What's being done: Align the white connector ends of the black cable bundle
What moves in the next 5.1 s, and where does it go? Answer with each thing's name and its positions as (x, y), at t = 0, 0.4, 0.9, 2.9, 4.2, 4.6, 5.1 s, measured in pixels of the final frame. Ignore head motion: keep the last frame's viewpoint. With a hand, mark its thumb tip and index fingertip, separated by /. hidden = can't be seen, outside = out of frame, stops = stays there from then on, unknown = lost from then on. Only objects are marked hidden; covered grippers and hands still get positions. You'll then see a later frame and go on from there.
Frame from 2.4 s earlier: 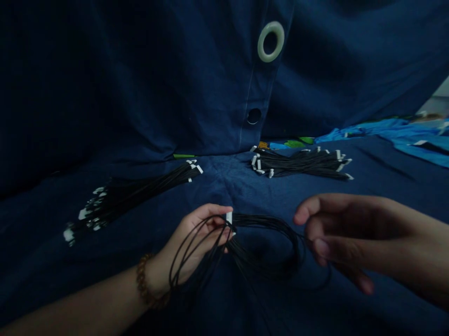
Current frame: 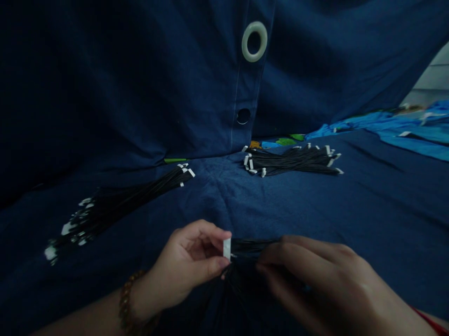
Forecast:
black cable bundle with white connectors: (240, 250) (242, 251) (239, 236) (230, 226) (236, 251) (237, 254) (241, 254)
left hand: (229, 263)/(227, 237) (231, 266)/(230, 243) (233, 246)/(228, 224) (221, 232)/(217, 212) (230, 260)/(223, 239) (229, 264)/(222, 243) (232, 266)/(225, 246)
right hand: (275, 269)/(263, 281) (274, 272)/(261, 281) (276, 245)/(267, 241) (440, 155)/(358, 189) (302, 302)/(260, 280) (292, 306)/(256, 283) (289, 295)/(249, 276)

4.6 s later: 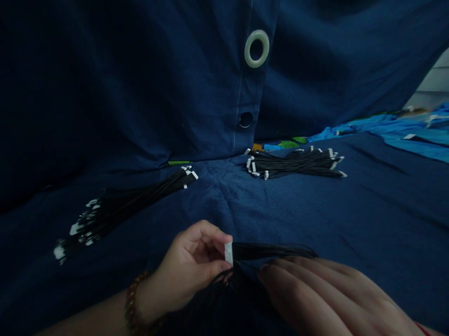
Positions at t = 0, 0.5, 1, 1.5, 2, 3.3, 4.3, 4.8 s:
black cable bundle with white connectors: (242, 254) (246, 254) (227, 216) (226, 217) (238, 241) (248, 251) (247, 253) (244, 237)
left hand: (233, 264)/(226, 244) (237, 267)/(230, 246) (221, 225)/(213, 209) (223, 229)/(213, 212) (228, 250)/(222, 234) (238, 265)/(236, 244) (241, 267)/(239, 246) (237, 250)/(234, 227)
right hand: (296, 304)/(261, 283) (294, 293)/(253, 276) unknown

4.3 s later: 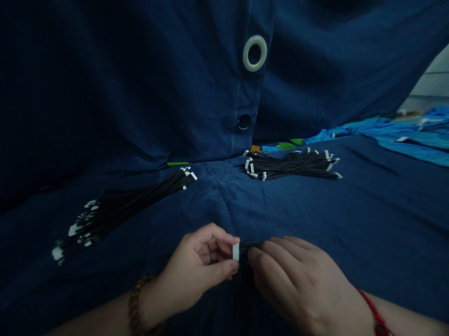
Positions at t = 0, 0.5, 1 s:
black cable bundle with white connectors: (245, 252) (242, 237) (325, 184)
left hand: (239, 266)/(237, 246) (235, 250)/(233, 227) (316, 306)/(314, 326)
right hand: (259, 269)/(251, 273) (253, 248)/(248, 243) unknown

